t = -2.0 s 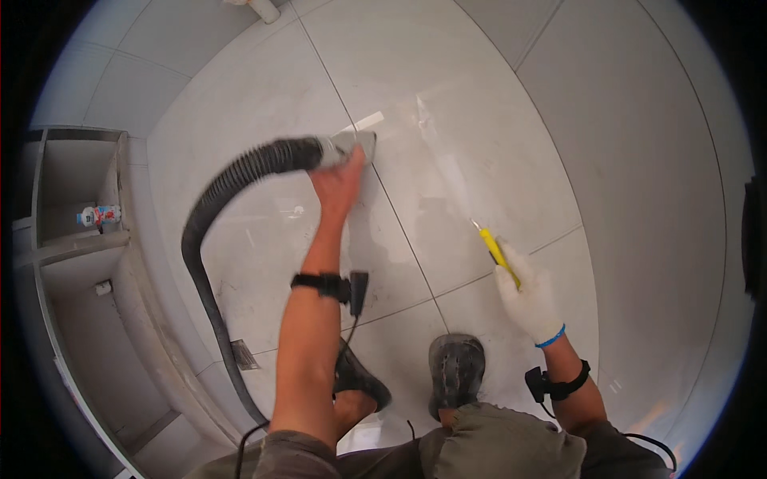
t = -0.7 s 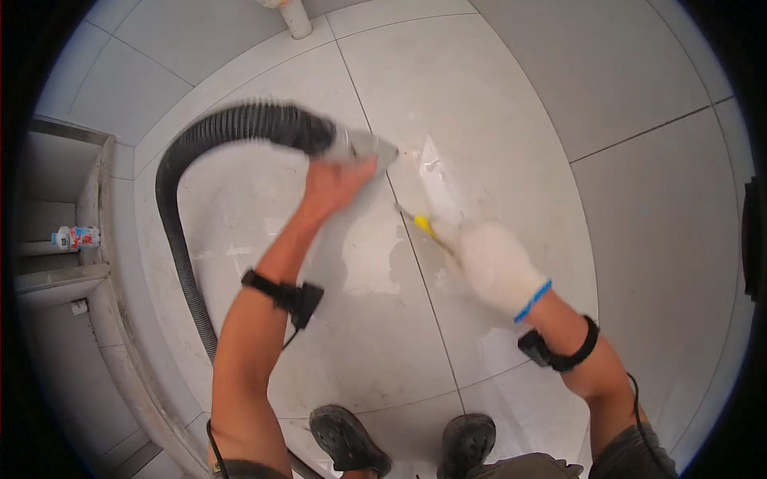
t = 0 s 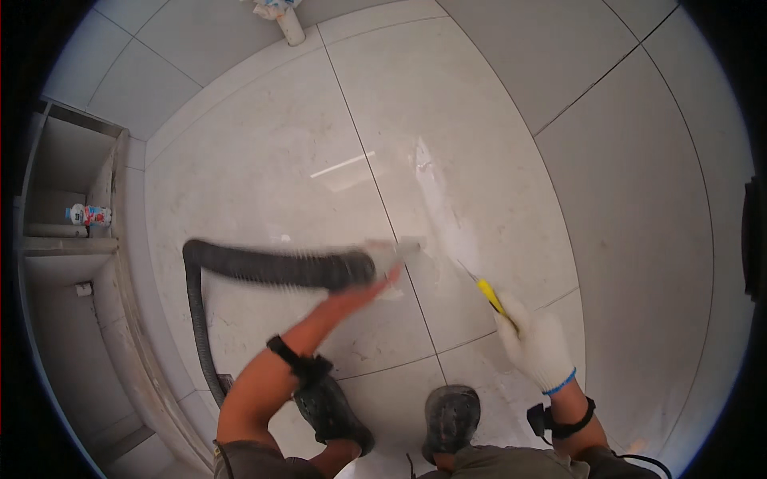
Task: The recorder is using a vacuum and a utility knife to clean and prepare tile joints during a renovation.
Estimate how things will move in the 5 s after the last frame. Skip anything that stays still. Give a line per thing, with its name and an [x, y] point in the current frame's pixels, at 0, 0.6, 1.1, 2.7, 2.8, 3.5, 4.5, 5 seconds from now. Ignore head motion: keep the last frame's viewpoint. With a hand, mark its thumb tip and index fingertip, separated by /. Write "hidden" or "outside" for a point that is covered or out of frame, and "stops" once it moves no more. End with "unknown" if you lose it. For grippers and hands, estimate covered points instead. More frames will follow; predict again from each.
vacuum hose with gray nozzle: [376, 261] [326, 106] [322, 109] [319, 110] [318, 110] [342, 164] [375, 235] [268, 164]
yellow utility knife: [490, 296] [394, 168] [389, 177] [400, 141] [401, 144] [411, 170] [499, 145] [492, 136]
left hand: [388, 265]/[394, 252] [346, 115]/[337, 112] [346, 116]/[337, 113] [343, 117]/[334, 117] [343, 117]/[334, 117] [355, 174]/[354, 163] [412, 202]/[394, 237] [291, 164]/[293, 163]
right hand: [504, 322]/[500, 296] [414, 200]/[406, 178] [410, 202]/[405, 181] [418, 147]/[413, 136] [420, 149]/[414, 138] [429, 180]/[420, 169] [503, 160]/[509, 150] [498, 150]/[502, 141]

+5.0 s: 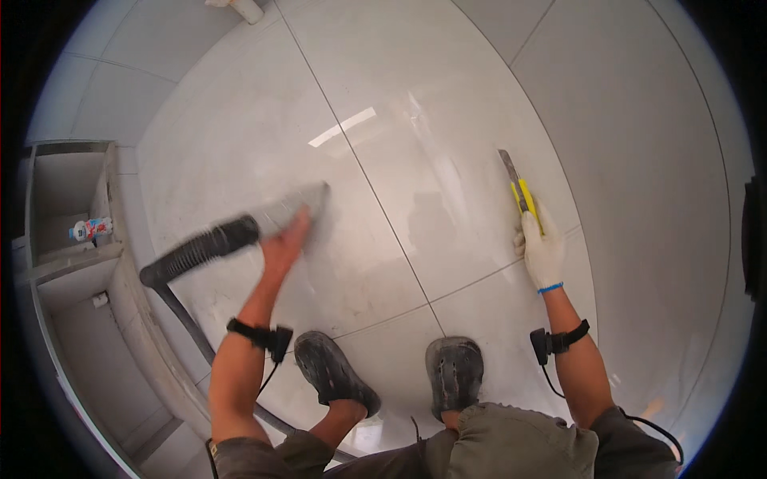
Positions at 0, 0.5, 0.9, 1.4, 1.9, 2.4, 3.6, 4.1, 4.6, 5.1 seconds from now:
vacuum hose with gray nozzle: [273, 218] [323, 219] [325, 216] [328, 217] [370, 286] [390, 342] [416, 316] [528, 247] [348, 336] [355, 338]
yellow utility knife: [521, 193] [441, 244] [428, 260] [426, 266] [445, 301] [496, 330] [548, 289] [581, 307] [495, 312] [496, 290]
left hand: [301, 218]/[300, 210] [356, 224]/[351, 217] [362, 219]/[353, 208] [360, 216]/[354, 209] [399, 287]/[405, 273] [416, 323]/[419, 311] [427, 308]/[441, 295] [516, 265]/[520, 245] [367, 337]/[380, 317] [378, 322]/[384, 316]
right hand: [527, 215]/[530, 196] [457, 261]/[451, 234] [453, 290]/[438, 269] [439, 291]/[434, 268] [468, 330]/[454, 305] [516, 353]/[506, 336] [567, 311]/[556, 294] [582, 331]/[591, 309] [518, 331]/[513, 309] [520, 305]/[508, 291]

